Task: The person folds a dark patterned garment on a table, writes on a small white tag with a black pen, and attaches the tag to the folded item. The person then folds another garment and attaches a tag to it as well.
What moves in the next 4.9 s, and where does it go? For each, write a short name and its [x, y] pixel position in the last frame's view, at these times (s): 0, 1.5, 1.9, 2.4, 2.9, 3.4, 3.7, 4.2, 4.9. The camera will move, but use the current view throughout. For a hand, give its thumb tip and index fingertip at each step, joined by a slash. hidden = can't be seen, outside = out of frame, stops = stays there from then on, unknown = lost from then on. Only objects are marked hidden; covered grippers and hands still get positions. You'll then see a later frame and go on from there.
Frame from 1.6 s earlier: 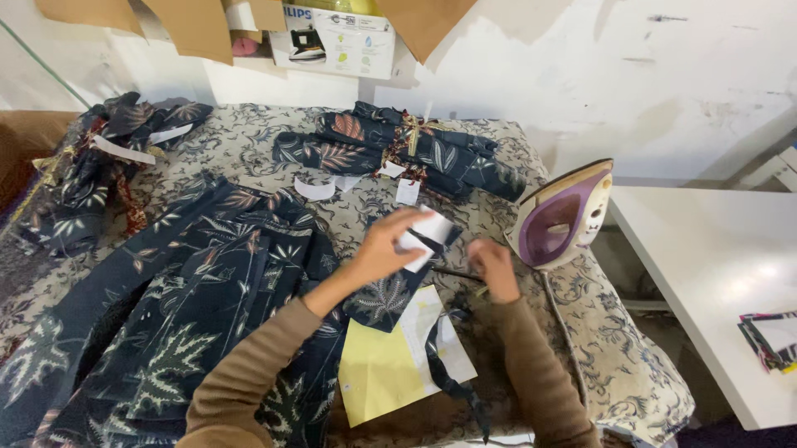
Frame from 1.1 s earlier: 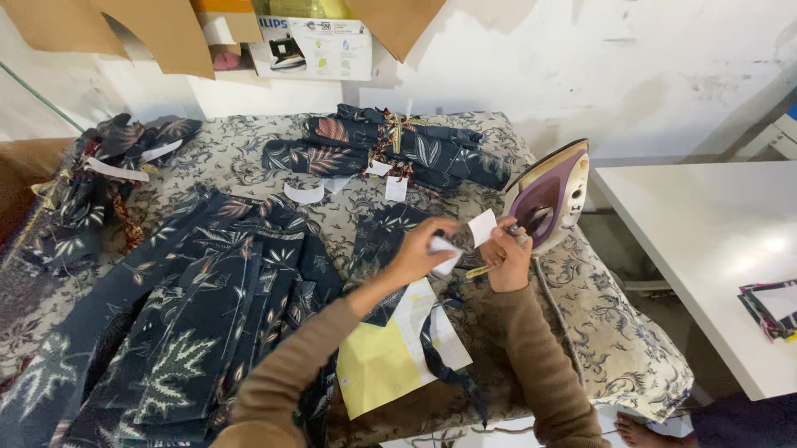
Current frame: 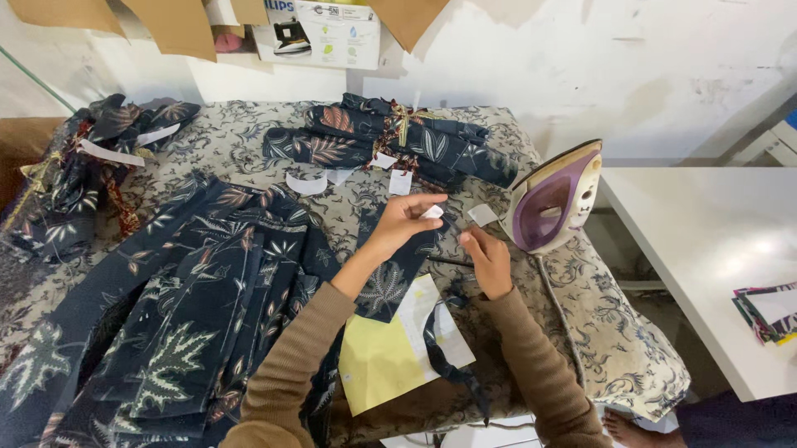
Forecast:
white paper tag: [432, 213] [445, 215] [452, 220] [459, 245] [420, 396] [474, 416] [411, 369] [389, 359] [387, 368]
black pen: [453, 261] [453, 261] [453, 261] [459, 254] [465, 247] [543, 288] [494, 303] [462, 358] [439, 344]
yellow and white paper sheet: [401, 347] [401, 347] [401, 347] [401, 347] [401, 347] [401, 347] [454, 324] [488, 292] [488, 292]
dark fabric strip: [436, 352] [436, 352] [436, 352] [436, 352] [436, 352] [436, 352] [490, 304] [517, 284] [517, 284]
left hand: [439, 223]/[443, 198] [444, 214]/[448, 205] [452, 215]/[454, 209] [452, 235]/[454, 236] [423, 387]/[432, 375] [472, 408]/[485, 402] [407, 368]/[413, 354] [383, 402]/[385, 366] [384, 411]/[385, 381]
right hand: [468, 234]/[466, 245] [472, 236]/[474, 254] [478, 233]/[479, 257] [480, 239]/[495, 230] [483, 251]/[479, 245] [526, 288]/[513, 277] [488, 342]/[471, 334] [445, 357]/[438, 350] [399, 365]/[405, 365]

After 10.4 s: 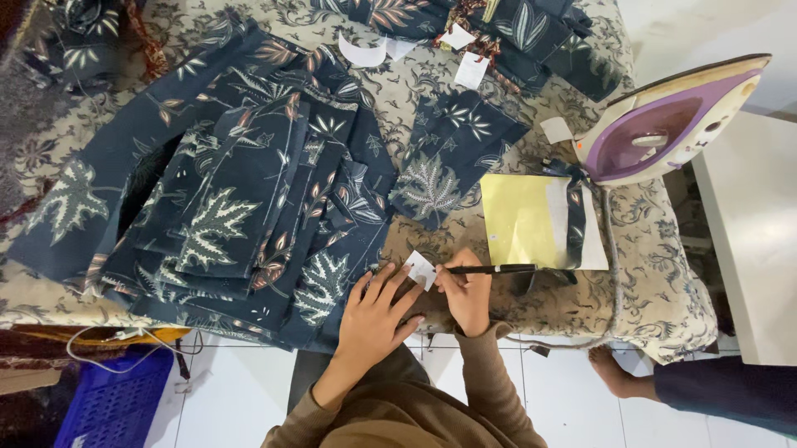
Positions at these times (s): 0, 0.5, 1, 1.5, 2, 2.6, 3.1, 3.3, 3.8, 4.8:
white paper tag: [421, 270] [420, 272] [420, 272] [420, 272] [419, 271] [417, 285] [414, 320] [386, 360] hidden hidden
black pen: [487, 269] [486, 268] [486, 266] [493, 275] [481, 281] [516, 278] [512, 290] [492, 309] stops
left hand: [420, 316]/[418, 286] [421, 316]/[418, 286] [420, 316]/[417, 285] [419, 316]/[415, 286] [419, 315]/[416, 284] [419, 321]/[414, 296] [419, 341]/[419, 323] [397, 353]/[385, 346] [151, 332]/[145, 325] [201, 282]/[189, 272]
right hand: [440, 266]/[450, 273] [440, 268]/[452, 276] [439, 271]/[451, 280] [442, 270]/[451, 275] [429, 274]/[441, 278] [456, 273]/[470, 263] [467, 269]/[502, 229] [469, 272]/[493, 235] [416, 282]/[414, 250] [442, 236]/[423, 209]

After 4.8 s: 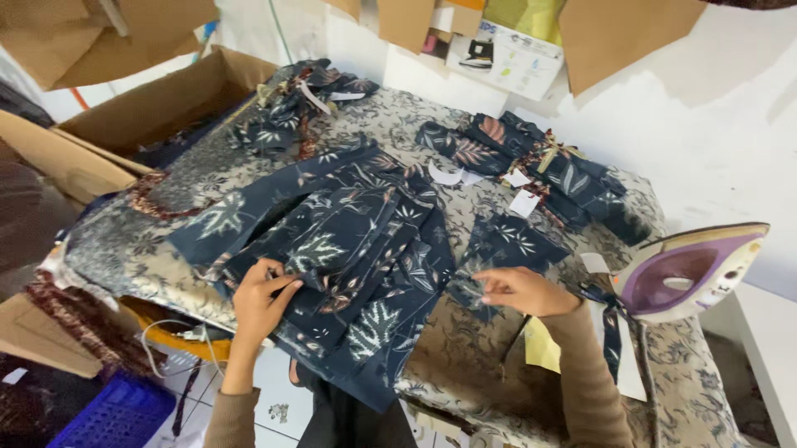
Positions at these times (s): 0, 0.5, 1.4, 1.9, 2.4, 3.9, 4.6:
navy fabric piece with grey leaf: [502, 255] [502, 255] [502, 255] [502, 255] [502, 255] [504, 249] [573, 183]
navy fabric piece with green leaf: [339, 236] [339, 236] [338, 261] [311, 254] [400, 182] [382, 168] [377, 171]
left hand: [300, 284]/[296, 274] [319, 324]/[319, 307] [307, 302]/[287, 288] [290, 285]/[275, 266] [312, 283]/[312, 275] [380, 131]/[373, 121] [371, 134]/[367, 127]
right hand: [481, 302]/[469, 281] [399, 274]/[388, 253] [377, 274]/[369, 246] [329, 255]/[329, 236] [432, 154]/[436, 150] [462, 296]/[475, 281] [629, 142]/[633, 136]

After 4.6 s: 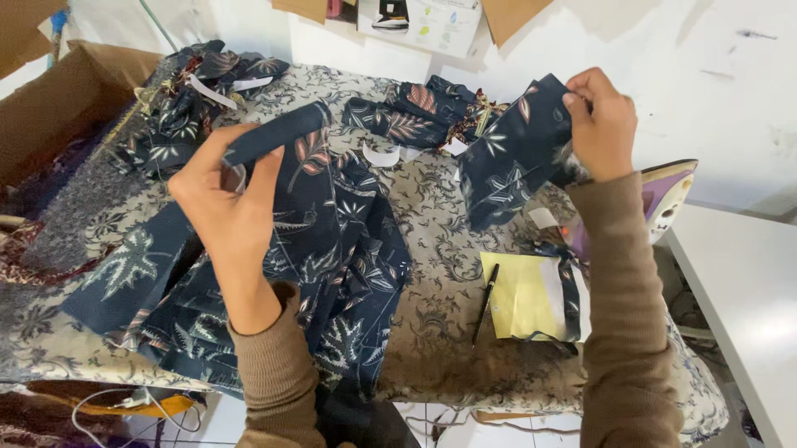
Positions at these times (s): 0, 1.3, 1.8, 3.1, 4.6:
navy fabric piece with grey leaf: [517, 152] [440, 304] stops
navy fabric piece with green leaf: [299, 174] [481, 226] [503, 182] [458, 228] [459, 240]
navy fabric piece with leaf sprigs: [271, 256] [271, 256] [271, 256] [271, 256] [333, 278]
left hand: [274, 142]/[265, 134] [465, 226]/[469, 212] [217, 317]/[203, 307] [245, 310]/[249, 294] [310, 329]/[299, 321]
right hand: [567, 98]/[571, 90] [484, 229]/[485, 191] [552, 131]/[559, 130] [469, 219]/[470, 215] [370, 280]/[360, 279]

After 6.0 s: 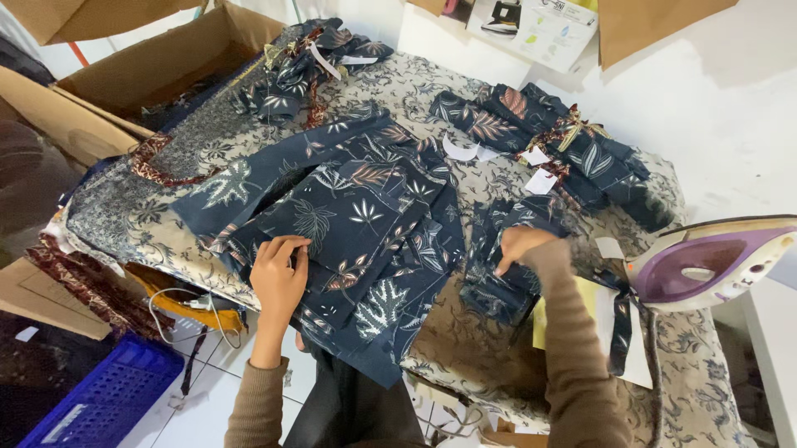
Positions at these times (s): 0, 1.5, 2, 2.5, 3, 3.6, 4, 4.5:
navy fabric piece with leaf sprigs: [504, 255] [536, 237] [513, 253] [509, 252] [509, 252] [519, 247] [522, 240] [596, 217]
navy fabric piece with white flower: [339, 224] [339, 224] [339, 224] [336, 229] [363, 287] [347, 306] [392, 275] [559, 223]
left hand: [303, 248]/[307, 243] [303, 247]/[307, 244] [302, 250]/[303, 239] [315, 261]/[327, 245] [367, 343]/[372, 335] [290, 314]/[302, 297] [347, 279]/[374, 263] [528, 197]/[534, 187]
right hand: [505, 272]/[512, 259] [593, 188]/[595, 178] [539, 237]/[532, 230] [531, 243]/[524, 228] [522, 255]/[515, 237] [488, 311]/[492, 266] [500, 289]/[506, 240] [609, 224]/[622, 213]

